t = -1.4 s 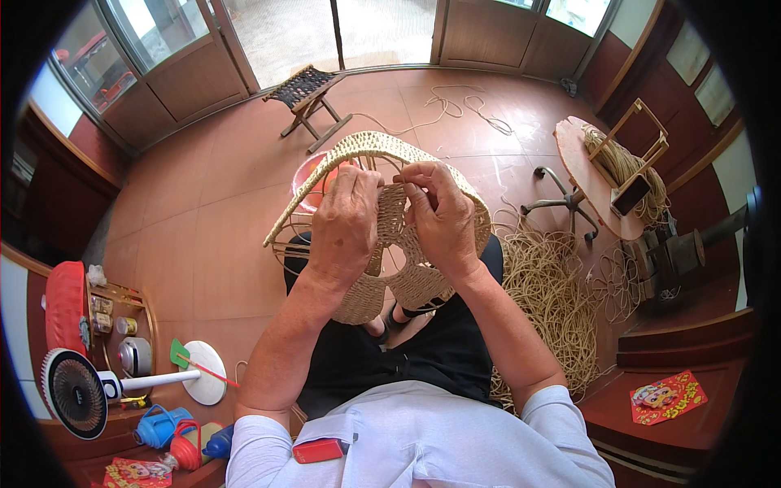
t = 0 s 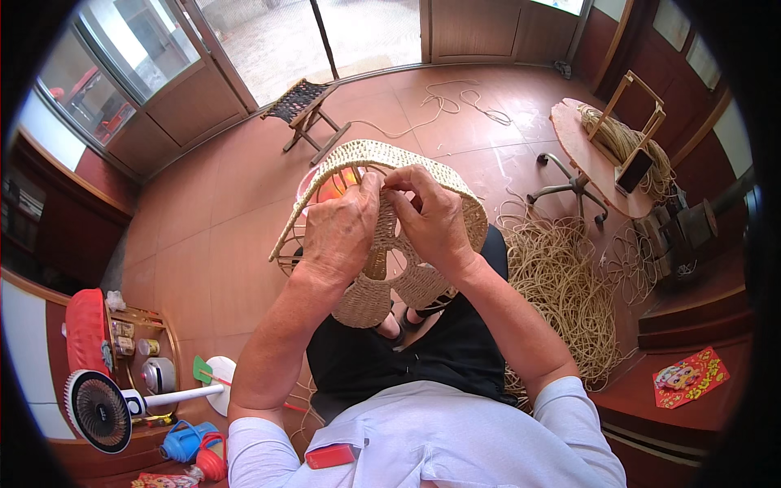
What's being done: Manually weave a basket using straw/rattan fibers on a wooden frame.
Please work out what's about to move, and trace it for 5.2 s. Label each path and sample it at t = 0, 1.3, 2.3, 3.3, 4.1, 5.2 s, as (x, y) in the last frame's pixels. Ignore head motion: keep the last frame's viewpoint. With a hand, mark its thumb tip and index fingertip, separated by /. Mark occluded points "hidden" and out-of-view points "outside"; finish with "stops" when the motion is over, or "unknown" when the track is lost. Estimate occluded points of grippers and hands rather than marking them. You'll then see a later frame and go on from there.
left hand: (362, 203)/(367, 189) (374, 205)/(372, 198) (379, 214)/(385, 201) (370, 199)/(371, 189) (306, 209)/(308, 202) (309, 287)/(323, 284)
right hand: (394, 192)/(392, 182) (389, 189)/(392, 189) (398, 203)/(392, 189) (388, 196)/(392, 191) (402, 199)/(398, 187) (451, 151)/(448, 145)

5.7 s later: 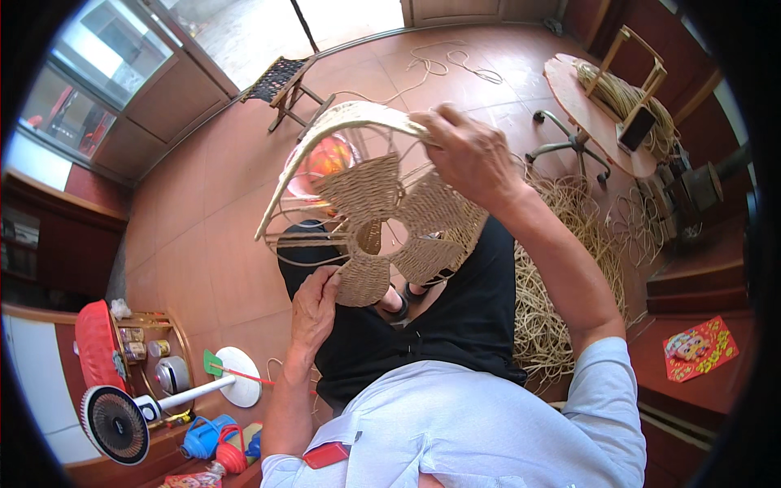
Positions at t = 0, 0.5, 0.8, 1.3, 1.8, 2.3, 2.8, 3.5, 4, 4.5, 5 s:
woven flower-shaped basket: (378, 207) (543, 105) (563, 157) (563, 181) (555, 178) (431, 115) (387, 226) (386, 223) (386, 223) (374, 215) (380, 218)
long straw cord: hidden hidden hidden hidden hidden hidden hidden hidden hidden (540, 318) (484, 304)
left hand: (331, 275)/(335, 270) (231, 361)/(352, 208) (257, 56)/(340, 22) unknown
right hand: (429, 137)/(423, 122) (602, 149)/(595, 144) (603, 198)/(601, 196) (593, 223)/(589, 219) (590, 218)/(585, 215) (516, 149)/(521, 133) (466, 235)/(472, 204) (534, 250)/(534, 244) (542, 313)/(544, 309) (537, 315)/(542, 314) (483, 311)/(494, 301)

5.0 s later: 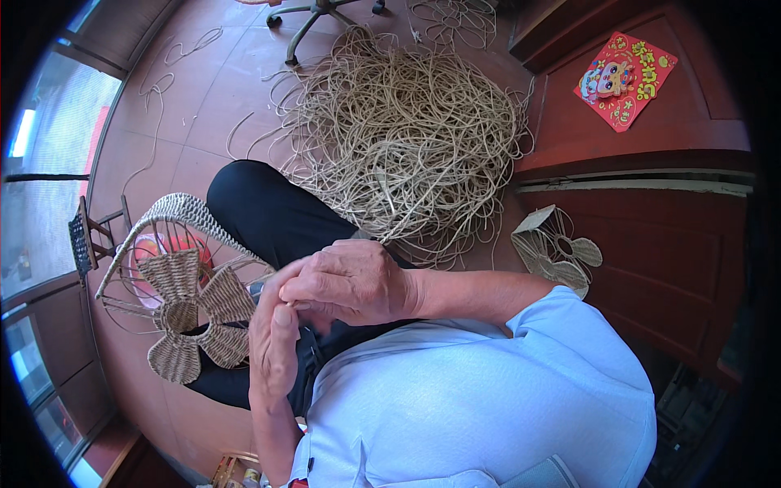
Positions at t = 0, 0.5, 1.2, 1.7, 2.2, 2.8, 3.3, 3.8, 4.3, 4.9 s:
long straw cord: (288, 300) (236, 303) (216, 303) (245, 336) (216, 357) (188, 317) (164, 301) (163, 301) (168, 300) (183, 357)
left hand: (282, 298)/(306, 265) (142, 475)/(143, 462) (145, 439)/(152, 434) (231, 360)/(217, 323) (195, 409)/(193, 405) (192, 341)/(190, 336) (164, 314)/(157, 311) (164, 310)/(160, 311) (170, 308)/(161, 306) (169, 275)/(170, 278)
right hand: (301, 299)/(293, 288) (335, 191)/(339, 179) (304, 210)/(308, 192) (243, 345)/(236, 331) (251, 301)/(247, 292) (189, 295)/(191, 286) (174, 284)/(170, 275) (166, 293)/(166, 283) (168, 294)/(175, 278) (161, 265)/(161, 254)

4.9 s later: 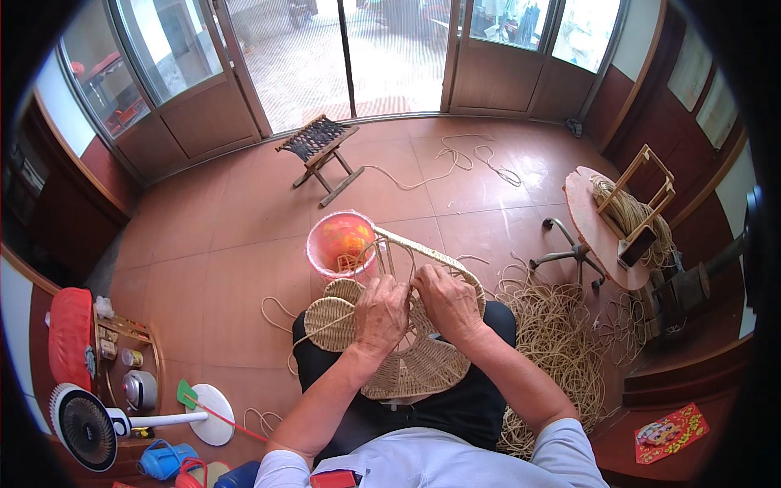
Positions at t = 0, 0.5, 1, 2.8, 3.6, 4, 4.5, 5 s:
long straw cord: (330, 325) (324, 320) (364, 296) (395, 289) (396, 299) (390, 295) (377, 301) (373, 314)
left hand: (407, 292)/(403, 293) (405, 299)/(404, 296) (391, 308)/(391, 295) (391, 294)/(392, 290) (389, 302)/(388, 296) (362, 291)/(360, 272) (357, 315)/(356, 312) (346, 330)/(342, 329)
right hand: (415, 283)/(424, 280) (418, 280)/(420, 252) (415, 301)/(416, 287) (405, 300)/(411, 294) (406, 303)/(407, 294) (419, 306)/(418, 292) (414, 308)/(412, 292) (406, 314)/(407, 302)

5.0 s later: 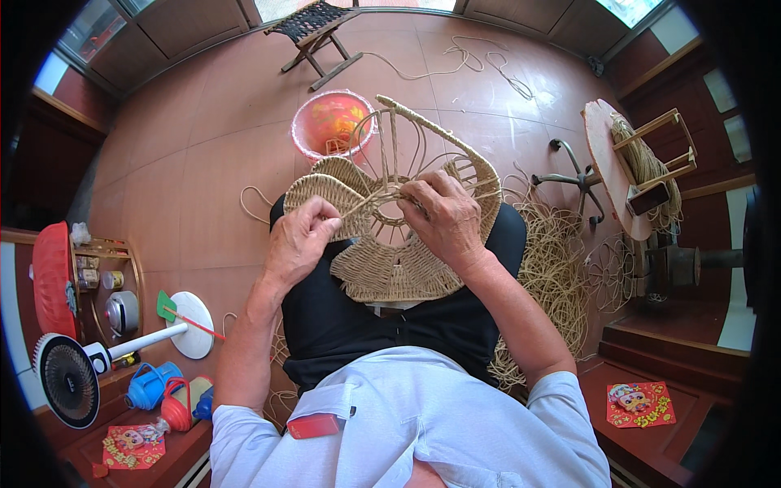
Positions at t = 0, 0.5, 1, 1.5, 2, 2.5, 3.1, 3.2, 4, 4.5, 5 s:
long straw cord: (366, 201) (361, 197) (352, 200) (356, 183) (357, 158) (503, 268) (281, 308) (282, 295) (174, 220) (326, 316) (382, 169)
left hand: (333, 220)/(328, 218) (329, 208)/(319, 209) (327, 205)/(316, 205) (347, 164)/(344, 166) (347, 168)/(355, 163) (420, 302)/(414, 299) (221, 257)/(210, 262) (224, 243)/(213, 249) (91, 226)/(88, 225) (258, 270)/(257, 255) (369, 199)/(377, 184)
right hand: (405, 204)/(408, 190) (396, 203)/(400, 190) (376, 199)/(385, 189) (372, 189)/(382, 186) (380, 172)/(386, 177) (607, 201)/(604, 196) (573, 274)/(581, 273) (525, 237)/(533, 227) (360, 185)/(362, 170) (353, 177)/(350, 158) (401, 173)/(393, 167)

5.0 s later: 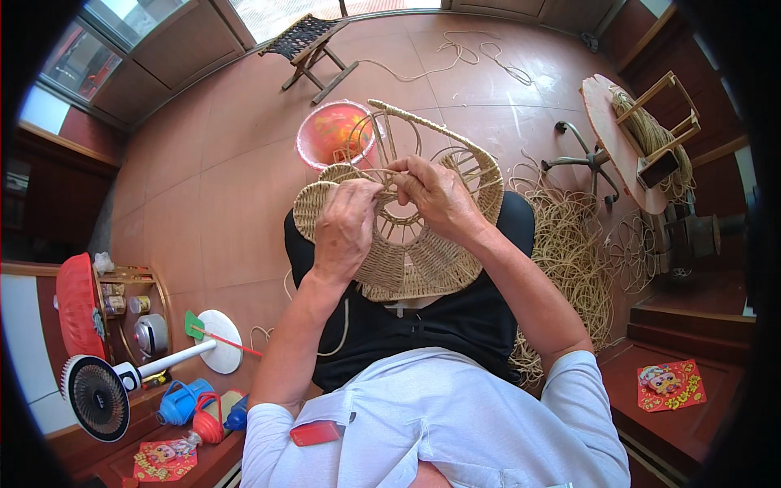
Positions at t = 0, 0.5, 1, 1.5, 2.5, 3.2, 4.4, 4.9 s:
long straw cord: (382, 172) (377, 132) (397, 183) (400, 186) (567, 216) (436, 180) (453, 186) (368, 194)
left hand: (373, 202)/(378, 186) (391, 182)/(386, 177) (396, 187)/(393, 185) (392, 192)/(394, 186) (426, 186)/(428, 176) (410, 184)/(410, 177) (412, 167)/(405, 151) (321, 189)/(322, 177)
right hand: (399, 173)/(392, 169) (399, 134)/(400, 130) (403, 163)/(399, 116) (408, 155)/(399, 100) (709, 268)/(709, 273) (465, 191)/(468, 176) (595, 275)/(593, 279) (448, 197)/(448, 181)

